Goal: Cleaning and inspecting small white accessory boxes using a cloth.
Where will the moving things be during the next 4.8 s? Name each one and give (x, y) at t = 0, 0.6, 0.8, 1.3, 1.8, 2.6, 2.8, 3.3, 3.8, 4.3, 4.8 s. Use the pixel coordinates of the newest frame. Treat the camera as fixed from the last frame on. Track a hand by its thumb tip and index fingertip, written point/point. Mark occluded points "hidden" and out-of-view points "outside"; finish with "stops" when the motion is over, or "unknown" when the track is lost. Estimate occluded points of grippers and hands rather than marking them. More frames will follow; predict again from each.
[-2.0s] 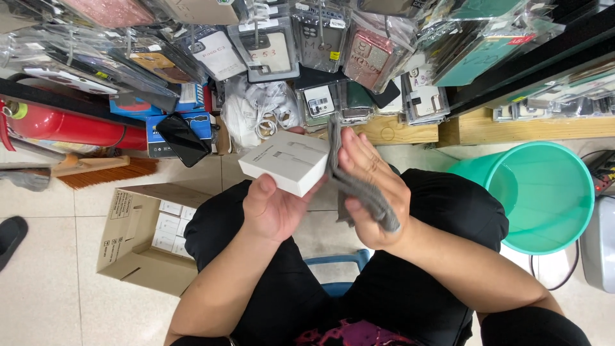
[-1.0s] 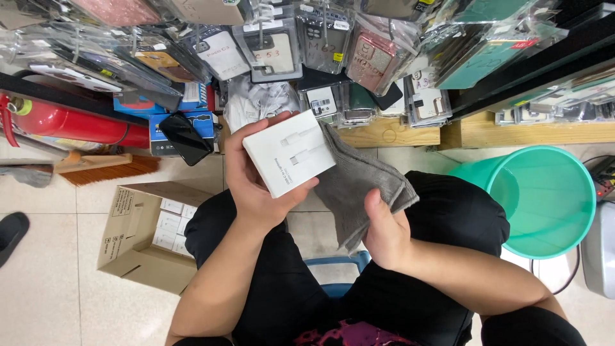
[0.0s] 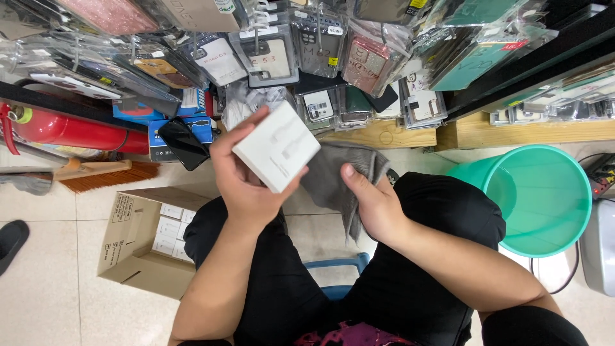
small white accessory box: (277, 147) (317, 156) (316, 149) (295, 145) (293, 151) (291, 159) (271, 152) (324, 213) (297, 161) (295, 179) (260, 156)
grey cleaning cloth: (344, 178) (384, 158) (381, 179) (353, 171) (312, 183) (294, 214) (295, 216) (333, 193) (319, 206) (327, 188) (350, 183)
left hand: (313, 167)/(255, 128) (317, 174)/(276, 120) (289, 167)/(306, 135) (265, 150)/(299, 123) (301, 163)/(321, 133) (253, 158)/(297, 127) (228, 146)/(276, 113) (325, 198)/(329, 166) (297, 198)/(307, 146) (306, 191)/(307, 146) (247, 170)/(261, 121)
right hand: (338, 164)/(335, 143) (344, 163)/(350, 141) (342, 175)/(356, 158) (358, 162)/(350, 145) (307, 237)/(301, 168) (298, 266)/(276, 211) (311, 256)/(280, 209) (359, 244)/(324, 170) (334, 259)/(305, 199) (335, 231)/(305, 172) (380, 176)/(362, 170)

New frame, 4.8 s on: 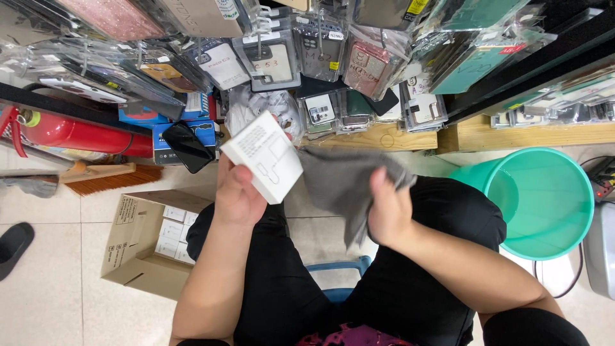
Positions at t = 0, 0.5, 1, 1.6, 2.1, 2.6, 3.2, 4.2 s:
small white accessory box: (262, 157) (320, 199) (298, 163) (315, 170) (330, 182) (319, 171) (323, 177) (303, 168)
grey cleaning cloth: (351, 185) (338, 175) (329, 208) (367, 181) (352, 170) (344, 173) (354, 147) (346, 160)
left hand: (249, 171)/(264, 123) (324, 205)/(329, 159) (279, 181)/(306, 156) (318, 191)/(309, 142) (345, 214)/(325, 152) (334, 187)/(309, 139) (336, 207)/(312, 146) (315, 203)/(295, 135)
right hand: (380, 178)/(362, 172) (345, 217)/(322, 148) (352, 270)/(304, 217) (388, 208)/(380, 184) (350, 196)/(339, 132) (344, 183)/(311, 147) (359, 150)/(345, 125) (364, 157)/(345, 132)

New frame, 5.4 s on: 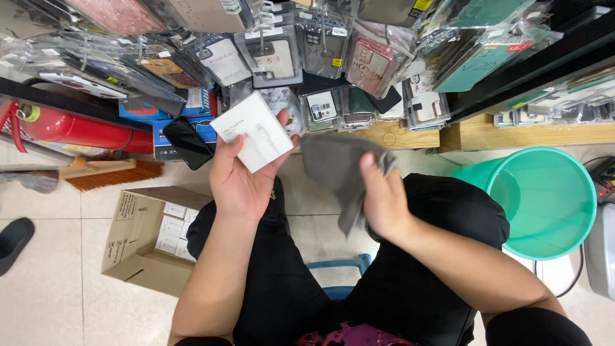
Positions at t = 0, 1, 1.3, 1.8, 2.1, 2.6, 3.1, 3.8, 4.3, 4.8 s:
small white accessory box: (252, 132) (281, 150) (274, 157) (293, 143) (314, 187) (313, 178) (298, 153) (280, 143) (265, 136) (268, 135)
grey cleaning cloth: (344, 173) (308, 212) (308, 223) (301, 184) (324, 161) (353, 197) (361, 154) (295, 189) (349, 150) (322, 144)
left hand: (240, 133)/(241, 103) (271, 148)/(268, 123) (267, 150)/(267, 117) (261, 136)/(293, 116) (303, 171)/(331, 142) (334, 196)/(329, 146) (279, 155)/(283, 114) (246, 139)/(303, 133) (235, 133)/(255, 117) (233, 131)/(263, 124)
right hand: (361, 155)/(341, 151) (314, 252)/(294, 201) (327, 255)/(295, 211) (316, 228)/(295, 171) (321, 190)/(317, 134) (374, 228)/(326, 173) (381, 133)/(362, 132) (295, 206)/(287, 168) (353, 156)/(344, 165) (317, 160)/(315, 141)

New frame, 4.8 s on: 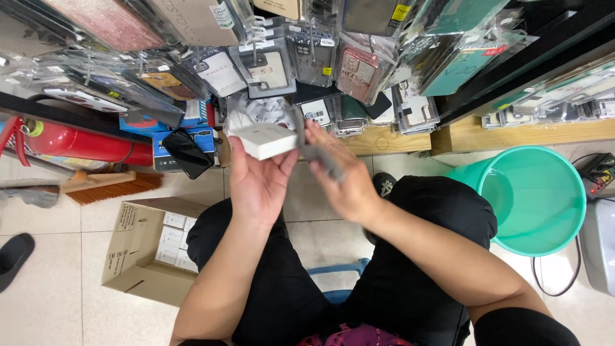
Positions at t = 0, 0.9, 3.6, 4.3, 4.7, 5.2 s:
small white accessory box: (264, 140) (277, 187) (220, 256) hidden hidden hidden
grey cleaning cloth: (315, 147) (357, 169) (426, 179) (380, 180) (387, 182) (409, 178)
left hand: (232, 137)/(260, 130) (260, 164)/(281, 167) (218, 255)/(211, 249) (255, 306)/(248, 294) (245, 294)/(232, 283) (301, 262)/(304, 252)
right hand: (311, 161)/(308, 145) (380, 138)/(374, 138) (431, 150)/(424, 139) (385, 153)/(396, 157) (398, 153)/(402, 159) (426, 148)/(418, 154)

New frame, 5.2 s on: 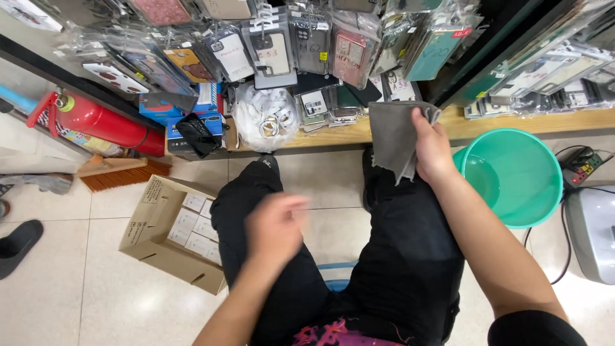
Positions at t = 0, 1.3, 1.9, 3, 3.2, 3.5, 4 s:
grey cleaning cloth: (398, 135) (340, 108) (319, 83) (323, 59) (326, 50) (331, 57) (326, 82)
open cardboard carton of white boxes: (179, 233) (179, 233) (178, 226) (172, 196) stops
left hand: (303, 214)/(305, 203) (252, 225)/(252, 219) (231, 258)/(231, 253) (333, 74)/(314, 50) (338, 66)/(325, 50) (335, 65)/(327, 47) (322, 70)/(322, 59)
right hand: (411, 103)/(406, 115) (341, 84)/(341, 82) (324, 63)/(322, 61) (332, 48)/(326, 65) (342, 50)/(333, 67) (340, 54)/(338, 67) (336, 72)/(339, 87)

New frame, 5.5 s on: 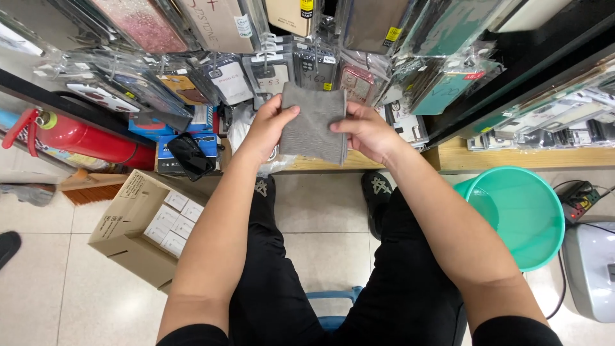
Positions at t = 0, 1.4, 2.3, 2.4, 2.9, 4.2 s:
grey cleaning cloth: (313, 123) (318, 82) stops
clear plastic bag of white cables: (252, 135) (266, 137) (267, 137) (267, 137) (267, 138) (265, 141)
left hand: (300, 108)/(300, 101) (265, 163)/(257, 160) (268, 163)/(260, 159) (268, 162)/(261, 158) (268, 157)/(258, 155) (250, 157)/(247, 155)
right hand: (329, 128)/(326, 109) (343, 126)/(349, 133) (340, 145)/(342, 139) stops

